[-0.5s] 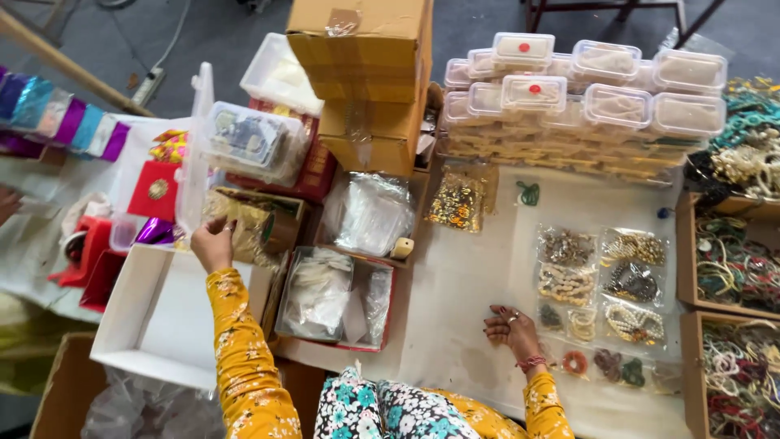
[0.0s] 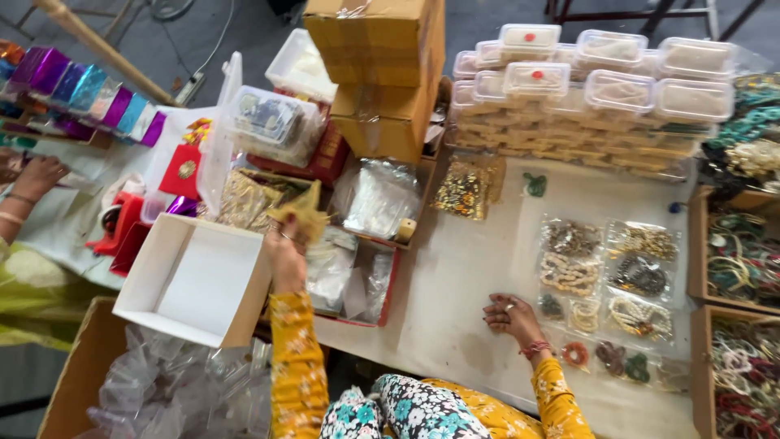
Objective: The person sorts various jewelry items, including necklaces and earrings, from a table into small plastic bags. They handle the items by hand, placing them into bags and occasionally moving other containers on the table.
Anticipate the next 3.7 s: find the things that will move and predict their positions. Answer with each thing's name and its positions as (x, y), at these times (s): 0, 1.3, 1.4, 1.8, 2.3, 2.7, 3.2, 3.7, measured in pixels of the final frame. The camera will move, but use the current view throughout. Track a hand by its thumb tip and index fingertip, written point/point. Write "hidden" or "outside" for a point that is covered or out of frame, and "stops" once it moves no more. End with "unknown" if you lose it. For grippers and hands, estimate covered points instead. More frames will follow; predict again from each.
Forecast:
gold organza pouch: (302, 216) (475, 273) (478, 274) (492, 304) (486, 299) (511, 307) (238, 204) (271, 178)
left hand: (294, 219)/(290, 210) (462, 278)/(415, 255) (477, 288)/(431, 254) (499, 308)/(495, 297) (473, 289)/(469, 283) (495, 322)/(495, 298) (273, 224)/(253, 210) (338, 169)/(318, 173)
right hand: (502, 298)/(491, 296) (523, 287)/(524, 280) (519, 289)/(523, 282) (516, 295)/(519, 295) (501, 306)/(510, 293) (524, 302)/(525, 289) (618, 318)/(616, 319) (591, 350)/(594, 341)

